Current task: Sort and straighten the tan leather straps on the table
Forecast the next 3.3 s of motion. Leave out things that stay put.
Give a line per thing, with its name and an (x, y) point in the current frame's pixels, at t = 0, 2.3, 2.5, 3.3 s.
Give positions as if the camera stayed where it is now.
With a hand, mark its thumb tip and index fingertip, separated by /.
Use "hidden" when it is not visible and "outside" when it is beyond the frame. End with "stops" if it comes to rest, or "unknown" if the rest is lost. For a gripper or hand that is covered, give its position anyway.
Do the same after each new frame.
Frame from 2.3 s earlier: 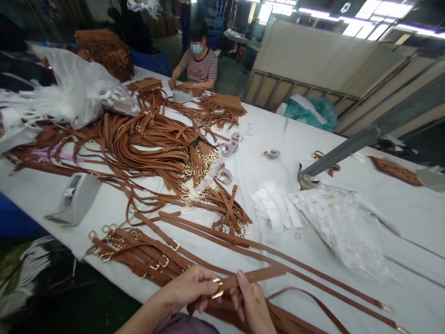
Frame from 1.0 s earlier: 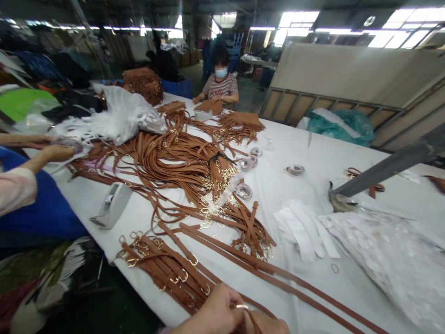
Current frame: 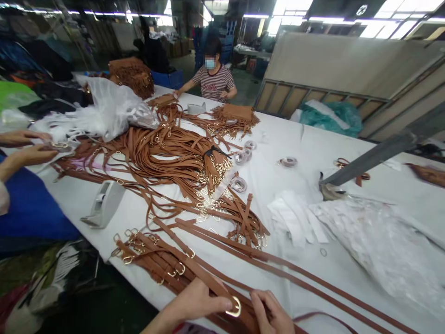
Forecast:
tan leather strap with gold buckle: (240, 308) (237, 328) (245, 323) (239, 318)
left hand: (231, 307)/(230, 301) outside/(240, 325) outside/(241, 320) (233, 305)/(223, 301)

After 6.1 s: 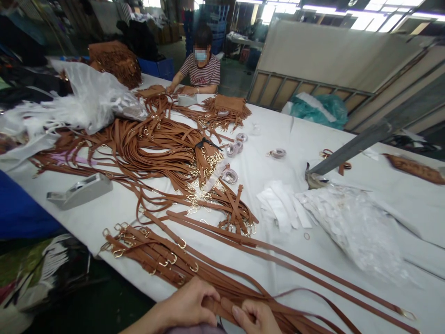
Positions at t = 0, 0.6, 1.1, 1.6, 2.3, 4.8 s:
tan leather strap with gold buckle: (226, 307) (225, 314) (224, 320) (219, 321) (216, 312) hidden
left hand: (217, 330)/(219, 304) (222, 329)/(223, 307) outside/(224, 316) outside/(225, 323) outside/(218, 288) (227, 249)/(229, 257)
right hand: (232, 304)/(247, 323) (234, 315)/outside unknown

